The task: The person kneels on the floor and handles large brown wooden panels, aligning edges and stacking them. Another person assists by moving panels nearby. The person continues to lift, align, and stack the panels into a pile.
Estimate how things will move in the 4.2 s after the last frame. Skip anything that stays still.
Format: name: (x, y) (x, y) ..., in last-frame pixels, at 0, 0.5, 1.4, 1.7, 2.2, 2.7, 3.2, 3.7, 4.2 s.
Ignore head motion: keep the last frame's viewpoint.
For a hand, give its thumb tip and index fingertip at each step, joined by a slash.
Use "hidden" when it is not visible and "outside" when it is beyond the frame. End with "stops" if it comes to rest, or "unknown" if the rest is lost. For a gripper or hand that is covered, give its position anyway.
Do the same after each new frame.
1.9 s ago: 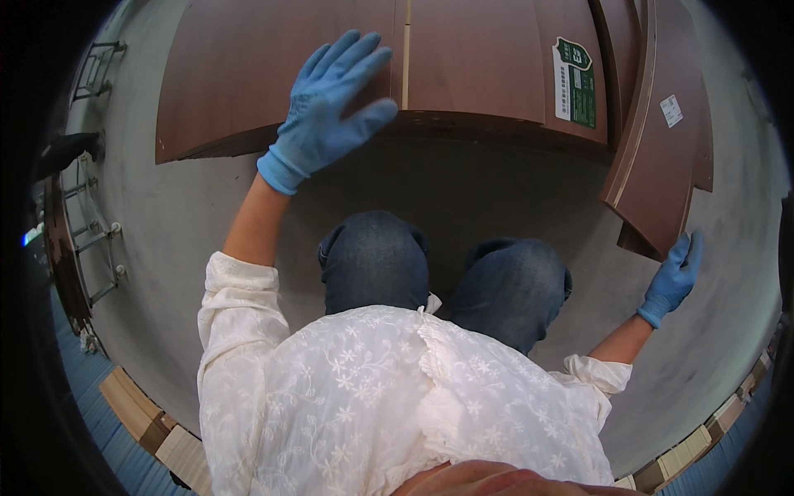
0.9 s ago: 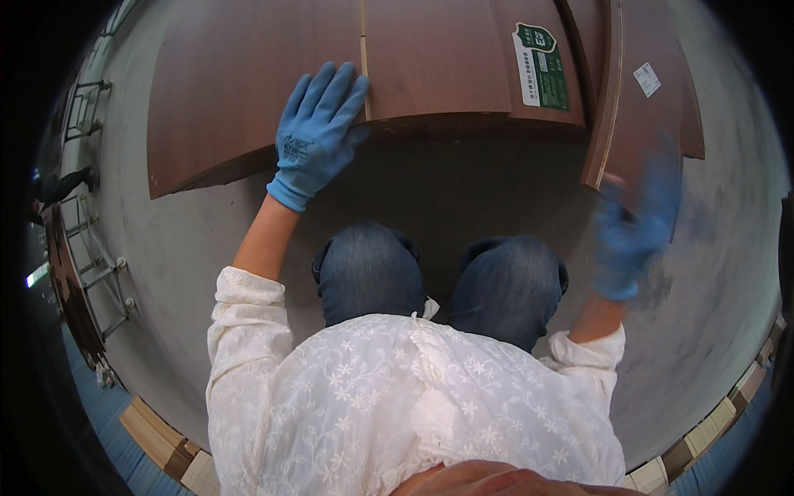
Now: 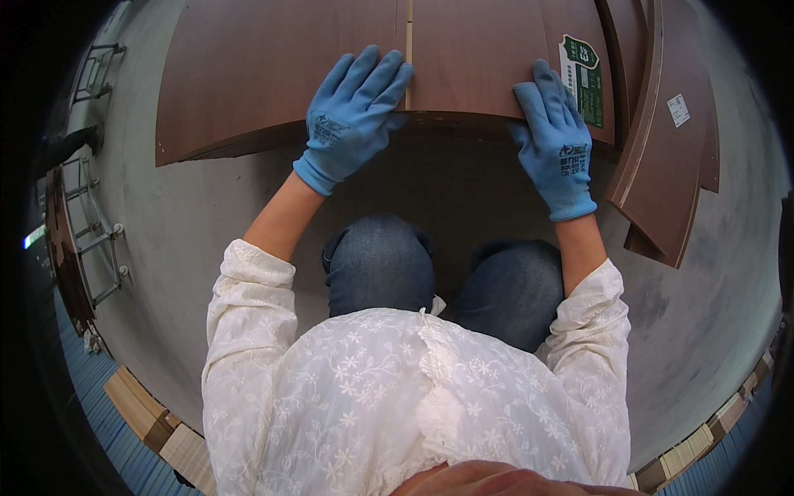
narrow brown grooved panel with white label: (670, 126) (670, 126) (670, 126) (670, 126) (670, 126) (670, 126) (670, 126) (670, 99) (658, 100)
narrow brown grooved panel with white label: (645, 244) (645, 244) (645, 244) (645, 244) (645, 244) (645, 244) (645, 244) (672, 202) (610, 90)
left hand: (394, 109)/(412, 65) (400, 107)/(408, 63) (397, 112)/(402, 69) (394, 112)/(395, 73) (415, 113)/(424, 76) (407, 109)/(425, 77) (411, 108)/(424, 74) (622, 171)/(592, 178) (643, 199)/(623, 200)
right hand: (512, 120)/(518, 88) (519, 120)/(520, 83) (517, 119)/(521, 87) (519, 119)/(521, 88) (514, 122)/(519, 86) (520, 120)/(518, 86) (539, 153)/(567, 120) (689, 202)/(666, 204) (670, 201)/(656, 196)

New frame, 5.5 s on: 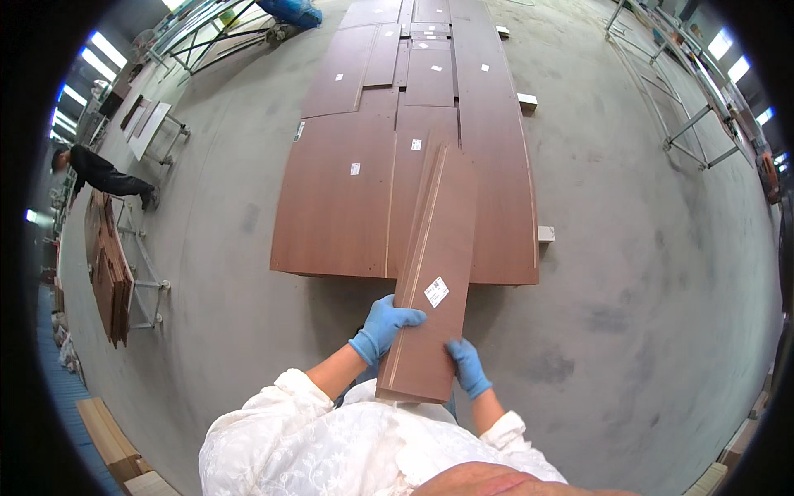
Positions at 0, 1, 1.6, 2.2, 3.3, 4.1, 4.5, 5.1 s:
narrow brown grooved panel with white label: (435, 267) (358, 264) (364, 262) (462, 284) (654, 322) (679, 219) (653, 151) (599, 79)
narrow brown grooved panel with white label: (418, 236) (306, 252) (304, 228) (276, 332) (523, 264) (582, 167) (565, 158) (548, 120)
left hand: (423, 315)/(419, 304) (291, 295)/(322, 290) (305, 242)/(326, 236) (230, 325)/(236, 312) (497, 245)/(490, 244) (568, 163)/(562, 165) (559, 162)/(556, 166) (545, 118)/(537, 125)
right hand: (448, 338)/(440, 333) (357, 281)/(360, 288) (376, 268)/(374, 276) (485, 294)/(479, 290) (673, 323)/(663, 317) (697, 209)/(687, 209) (666, 135)/(659, 138) (606, 61)/(601, 64)

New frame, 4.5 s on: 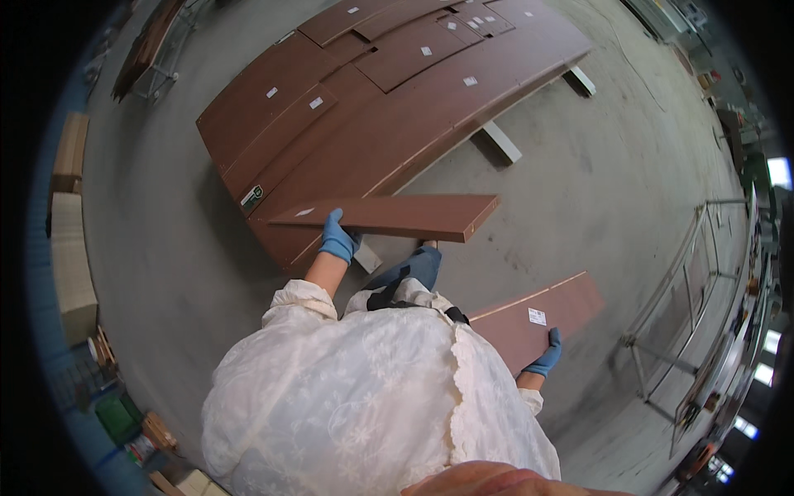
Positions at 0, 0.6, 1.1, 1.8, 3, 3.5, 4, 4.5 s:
narrow brown grooved panel with white label: (533, 322) (578, 187) (561, 101) (567, 108) (564, 106) (566, 110) stops
narrow brown grooved panel with white label: (385, 215) (425, 162) (441, 149) (418, 66) (403, 60) (402, 63) stops
left hand: (336, 207)/(343, 208) (372, 158)/(374, 159) (396, 152)/(396, 158) (403, 69)/(400, 72) (407, 58)/(403, 60) (407, 58)/(407, 62) (427, 67)/(409, 55) (425, 66)/(407, 56)
right hand: (557, 329)/(547, 320) (600, 183)/(589, 180) (577, 93)/(574, 97) (576, 95)/(570, 100) (574, 94)/(573, 107) (576, 97)/(576, 112) (574, 100)/(573, 115) (575, 103)/(575, 119)

